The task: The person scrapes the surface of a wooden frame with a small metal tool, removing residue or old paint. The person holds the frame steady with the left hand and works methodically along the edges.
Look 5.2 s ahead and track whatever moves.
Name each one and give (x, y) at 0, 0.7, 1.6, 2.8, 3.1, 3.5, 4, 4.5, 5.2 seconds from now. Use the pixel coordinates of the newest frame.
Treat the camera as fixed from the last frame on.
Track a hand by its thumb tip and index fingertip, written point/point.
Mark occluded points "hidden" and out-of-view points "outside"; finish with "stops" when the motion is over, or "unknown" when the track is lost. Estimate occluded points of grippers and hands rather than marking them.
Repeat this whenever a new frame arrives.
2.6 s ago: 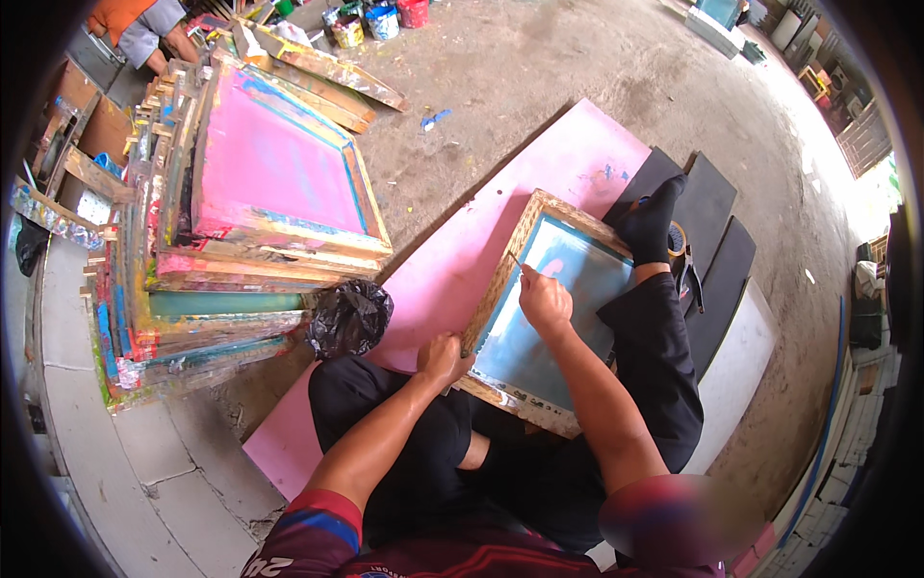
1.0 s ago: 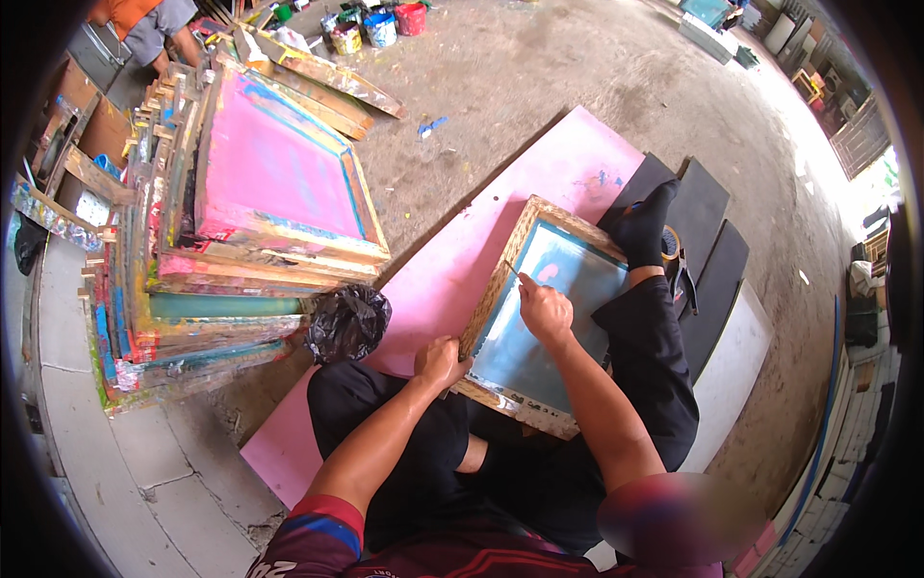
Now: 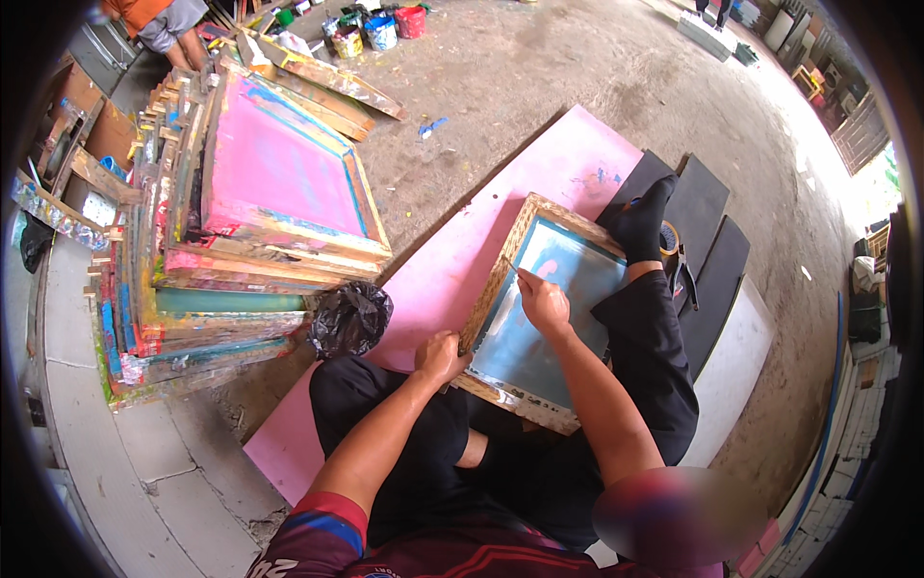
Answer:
small metal screwdriver-like tool: (515, 269) (511, 280) (510, 280) (509, 287) (508, 286) (505, 287) (509, 289) (511, 288) (523, 312)
left hand: (472, 355)/(457, 345) (472, 354)/(459, 344) (470, 353)/(456, 342) (472, 353)/(458, 343) (471, 355)/(457, 342) (471, 355)/(457, 346) (471, 352)/(458, 341) (475, 353)/(459, 333) (483, 348)/(472, 322)
right hand: (521, 279)/(524, 268) (518, 295)/(517, 284) (515, 289)/(514, 281) (517, 303)/(516, 290) (514, 303)/(512, 289) (510, 310)/(511, 297) (512, 298)/(511, 291) (513, 292)/(510, 293) (526, 320)/(528, 313)

